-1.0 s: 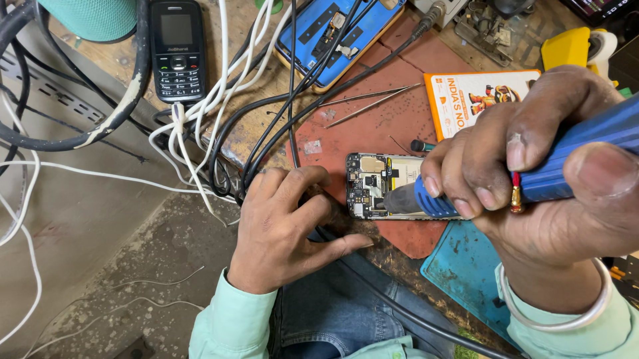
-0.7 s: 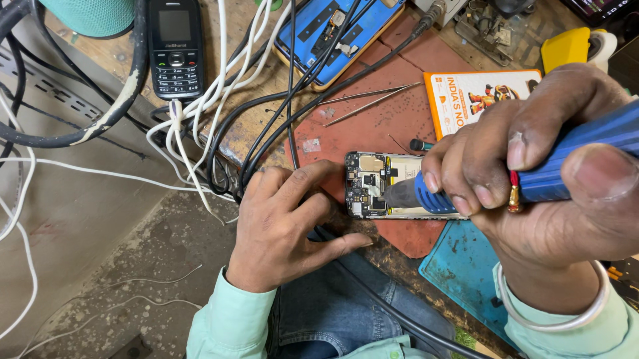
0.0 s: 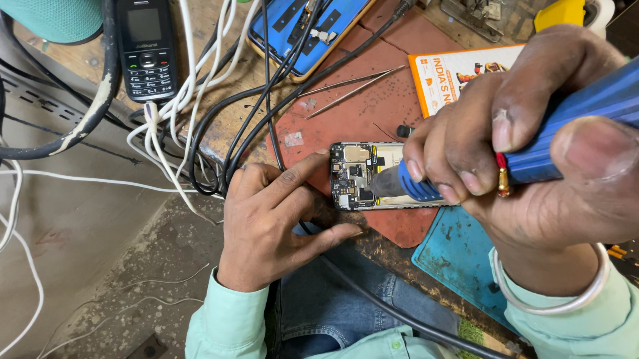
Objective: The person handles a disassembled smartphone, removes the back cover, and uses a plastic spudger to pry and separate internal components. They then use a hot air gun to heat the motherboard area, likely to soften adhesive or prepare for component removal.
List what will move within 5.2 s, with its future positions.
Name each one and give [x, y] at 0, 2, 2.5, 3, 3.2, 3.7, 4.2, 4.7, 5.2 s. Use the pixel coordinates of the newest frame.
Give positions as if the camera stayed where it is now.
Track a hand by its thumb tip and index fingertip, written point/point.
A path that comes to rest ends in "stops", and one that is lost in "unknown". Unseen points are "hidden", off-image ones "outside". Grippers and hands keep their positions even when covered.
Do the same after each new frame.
left hand: [353, 231]/[318, 212] [351, 188]/[311, 190] [347, 189]/[311, 190] [343, 196]/[303, 195] [341, 199]/[301, 197] [341, 205]/[301, 202] stops

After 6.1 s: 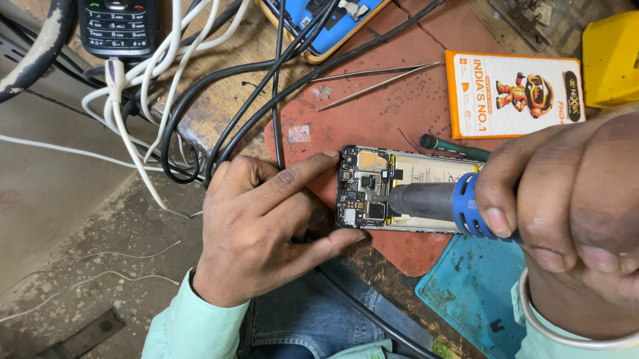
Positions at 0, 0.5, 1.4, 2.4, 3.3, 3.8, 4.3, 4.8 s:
left hand: [353, 237]/[302, 227] [350, 237]/[300, 231] [351, 237]/[298, 233] [383, 282]/[371, 240] [374, 251]/[317, 136] stops
right hand: [634, 266]/[632, 268] [626, 283]/[633, 279] [614, 281]/[628, 276] outside [616, 276]/[631, 275] [620, 287]/[638, 285] outside outside/[632, 277]

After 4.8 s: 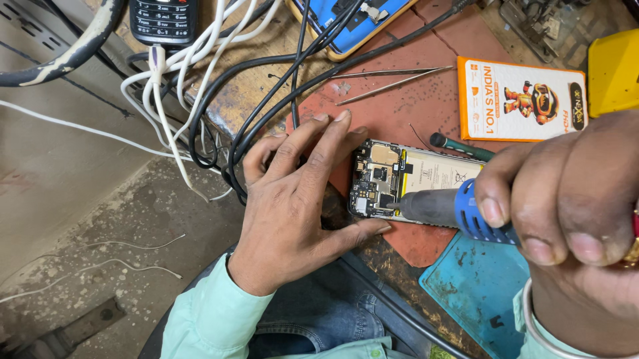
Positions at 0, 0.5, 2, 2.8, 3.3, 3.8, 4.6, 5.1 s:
left hand: [386, 230]/[340, 115] [387, 228]/[341, 113] [392, 234]/[344, 109] [397, 232]/[352, 111] [397, 232]/[357, 116] [392, 230]/[406, 204] [394, 230]/[371, 124] [394, 232]/[370, 126]
right hand: [625, 245]/[621, 251] [636, 217]/[620, 258] outside/[638, 202] outside outside outside outside outside

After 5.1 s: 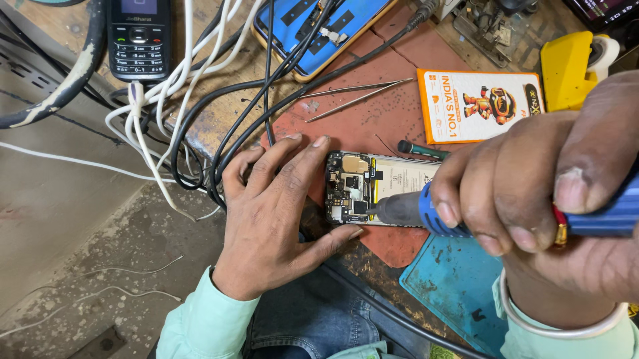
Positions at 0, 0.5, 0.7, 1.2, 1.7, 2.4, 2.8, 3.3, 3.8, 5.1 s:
right hand: outside/[585, 186] outside/[559, 186] outside/[557, 181] outside/[567, 188] outside/[556, 203] [627, 258]/[540, 205] [633, 216]/[549, 198] [619, 204]/[556, 176] [626, 195]/[553, 172] [590, 181]/[533, 165]

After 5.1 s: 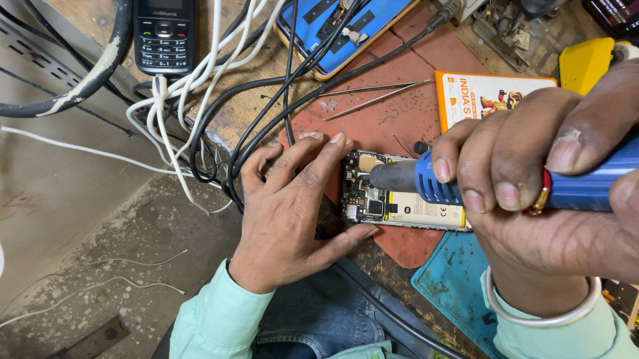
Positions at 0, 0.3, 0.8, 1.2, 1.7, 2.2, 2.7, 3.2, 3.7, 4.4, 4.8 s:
right hand: [634, 186]/[569, 170] [630, 179]/[574, 164] [633, 175]/[568, 161] [632, 162]/[571, 162] outside/[578, 153] outside/[565, 160] [629, 172]/[568, 155] [634, 142]/[570, 150] [638, 155]/[578, 151] outside/[571, 155] [629, 161]/[560, 156]

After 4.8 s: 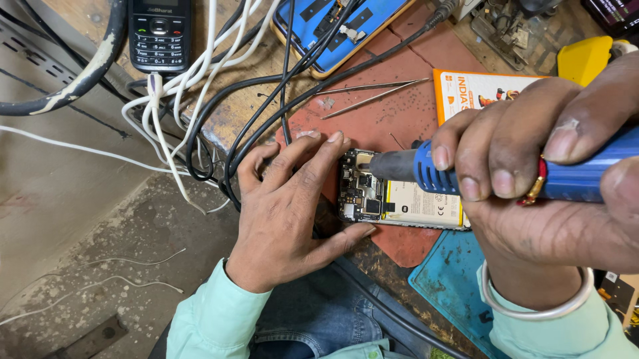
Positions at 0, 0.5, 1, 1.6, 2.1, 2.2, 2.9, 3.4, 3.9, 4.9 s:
right hand: [628, 161]/[558, 156] [623, 162]/[561, 156] [625, 155]/[564, 154] [625, 162]/[559, 155] [618, 171]/[556, 157] [619, 171]/[560, 157] [630, 167]/[566, 156] [633, 143]/[577, 141] [635, 173]/[562, 151] [620, 181]/[561, 172]

